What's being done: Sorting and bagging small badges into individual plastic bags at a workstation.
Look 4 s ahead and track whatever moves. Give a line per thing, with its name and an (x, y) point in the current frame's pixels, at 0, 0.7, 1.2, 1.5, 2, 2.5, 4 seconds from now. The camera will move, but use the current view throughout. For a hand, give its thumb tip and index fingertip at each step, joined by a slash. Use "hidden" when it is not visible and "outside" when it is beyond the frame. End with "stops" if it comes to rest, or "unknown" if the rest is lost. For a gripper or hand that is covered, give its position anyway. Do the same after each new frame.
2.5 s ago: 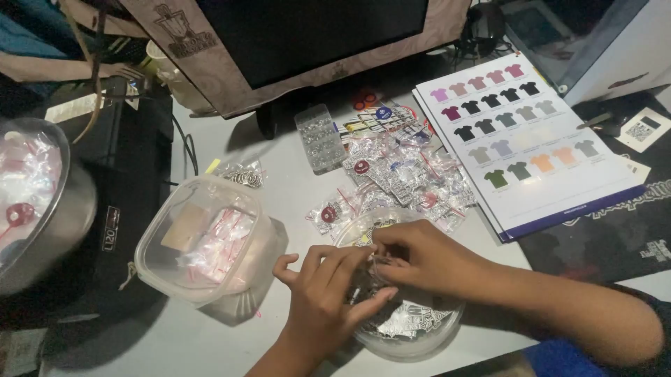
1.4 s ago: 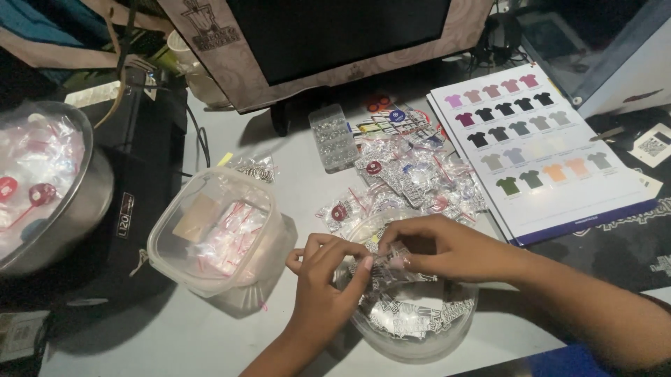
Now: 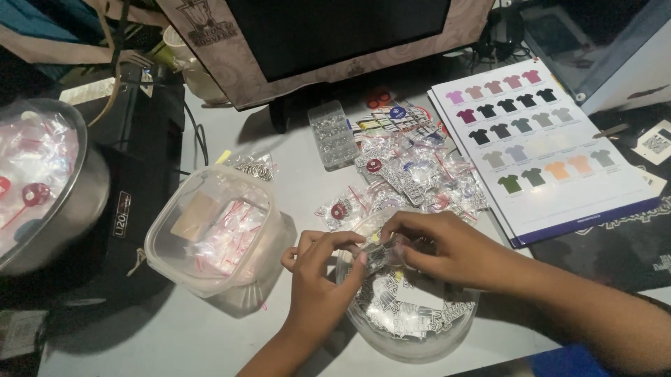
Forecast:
small clear zip bag with stickers: (380, 258) (390, 266) (382, 239) (383, 243) (381, 246) (388, 259) (377, 247)
left hand: (365, 258)/(364, 244) (366, 258)/(363, 256) (354, 246)/(351, 241) (357, 247)/(355, 242) (363, 252)/(357, 240) (375, 259)/(375, 250) (358, 250)/(360, 244)
right hand: (396, 252)/(380, 245) (392, 262)/(398, 267) (406, 219)/(397, 224) (403, 219)/(402, 224) (398, 232)/(403, 230) (396, 252)/(404, 249) (400, 228)/(380, 232)

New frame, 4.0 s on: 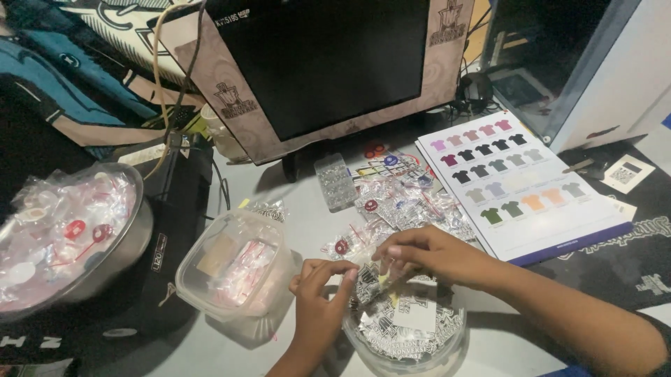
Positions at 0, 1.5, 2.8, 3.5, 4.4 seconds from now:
small clear zip bag with stickers: (371, 272) (419, 192) (414, 199) hidden hidden
small clear zip bag with red seal line: hidden hidden (221, 225) (369, 281) (359, 284)
left hand: (355, 275)/(357, 271) (237, 241)/(237, 234) (214, 215)/(219, 214) (374, 298)/(381, 279) (380, 297)/(363, 266)
right hand: (387, 253)/(373, 259) (419, 193)/(421, 172) (408, 210)/(407, 188) (386, 285)/(376, 278) (384, 296)/(365, 273)

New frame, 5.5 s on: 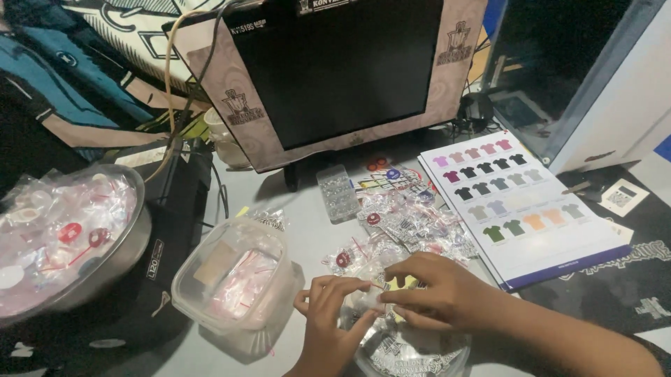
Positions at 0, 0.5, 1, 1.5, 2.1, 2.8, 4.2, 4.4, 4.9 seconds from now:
small clear zip bag with red seal line: (366, 304) (368, 315) (358, 301) (367, 313) (360, 307) (368, 308) (376, 310) (380, 310) (383, 313)
black-and-white logo sticker: hidden hidden hidden hidden hidden (394, 283) (391, 299) (391, 302) (387, 307)
left hand: (383, 309)/(370, 288) (396, 335)/(377, 294) (373, 306)/(356, 284) (395, 329)/(372, 295) (385, 320)/(363, 287) (389, 317)/(371, 283) (393, 317)/(376, 288) (393, 315)/(380, 290) (398, 320)/(385, 290)
right hand: (398, 309)/(383, 298) (391, 319)/(384, 305) (392, 291)/(382, 277) (391, 319)/(384, 299) (392, 311)/(389, 297) (393, 294)/(388, 285) (392, 303)/(396, 300) (392, 302)/(401, 301) (388, 309)/(399, 309)

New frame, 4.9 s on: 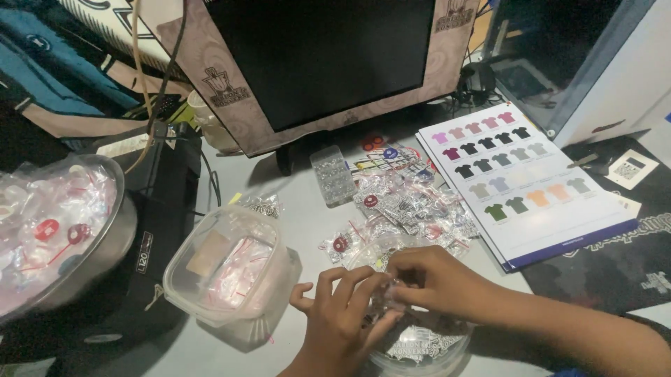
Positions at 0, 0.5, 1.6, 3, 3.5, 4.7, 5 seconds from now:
small clear zip bag with red seal line: (382, 299) (395, 307) (364, 281) (373, 295) stops
left hand: (397, 306)/(383, 277) (414, 319)/(395, 292) (382, 292)/(367, 257) (393, 302)/(376, 266) (395, 300)/(373, 266) (401, 304)/(385, 268) (400, 301)/(379, 264)
right hand: (387, 295)/(399, 295) (407, 299)/(410, 297) (384, 283)/(378, 267) (387, 286)/(388, 272) (381, 277)/(382, 272) (388, 289)/(401, 286) (384, 283)/(391, 289)

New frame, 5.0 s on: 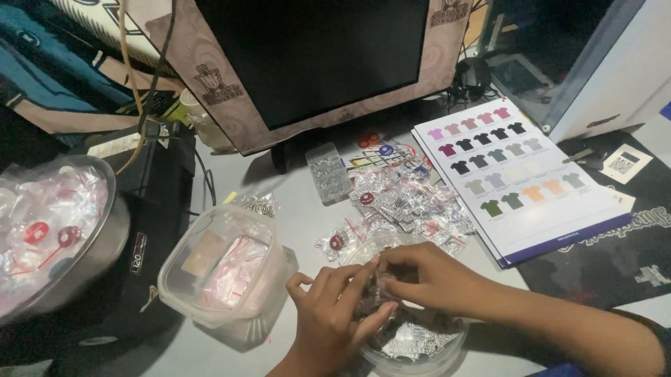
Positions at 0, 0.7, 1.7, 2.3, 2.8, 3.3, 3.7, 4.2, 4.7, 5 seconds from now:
small clear zip bag with red seal line: (372, 294) (363, 290) (378, 297) (344, 270) (323, 267) (351, 282) (357, 287) stops
black-and-white logo sticker: hidden hidden hidden hidden (382, 237) (390, 241) (389, 271) (378, 264) (379, 259) (381, 258)
left hand: (395, 300)/(373, 264) (381, 296)/(370, 266) (384, 294)/(379, 262) (362, 287)/(347, 250) (346, 273)/(330, 237) (364, 292)/(353, 256) (373, 294)/(362, 263) (376, 297)/(364, 263) (375, 290)/(360, 260) (378, 290)/(360, 257)
right hand: (379, 283)/(386, 288) (382, 276)/(386, 273) (380, 293)/(389, 290) (385, 305)/(389, 294) (388, 238)/(392, 238) (387, 242)/(385, 236) (387, 272)/(384, 268) (376, 266)/(376, 260) (375, 274)/(373, 259) (375, 273)/(373, 258)

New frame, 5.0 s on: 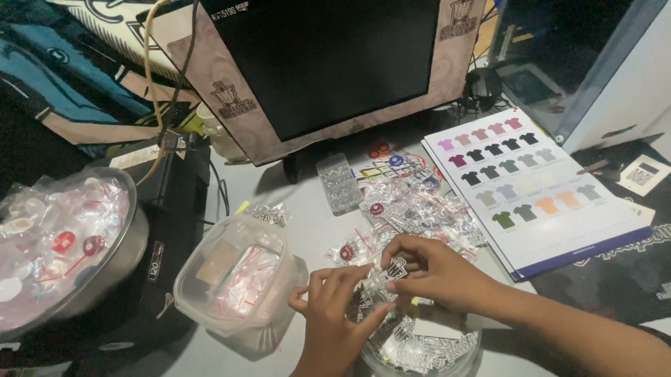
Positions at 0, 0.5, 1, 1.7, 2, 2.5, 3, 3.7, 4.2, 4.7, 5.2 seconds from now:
small clear zip bag with red seal line: (370, 295) (369, 296) (370, 294) (380, 297) (386, 301) (379, 299) (381, 292) (378, 284) (375, 280) stops
black-and-white logo sticker: (394, 271) (393, 271) (391, 271) (395, 282) (397, 288) (394, 284) hidden hidden hidden hidden hidden
left hand: (391, 304)/(373, 270) (395, 308)/(374, 274) (394, 303)/(373, 278) (402, 306)/(377, 277) (404, 309)/(387, 279) (406, 309)/(376, 274) (373, 288)/(376, 286) (369, 288)/(367, 270) (360, 281)/(356, 268) (366, 284)/(362, 268) (355, 279)/(352, 274)
right hand: (388, 287)/(386, 271) (387, 288)/(385, 271) (384, 285)/(382, 267) (383, 294)/(392, 283) (398, 299)/(396, 291) (380, 286)/(382, 291) (384, 293)/(394, 289) (386, 283)/(399, 285) (390, 283)/(390, 286) (387, 286)/(392, 286) (395, 275)/(384, 257)

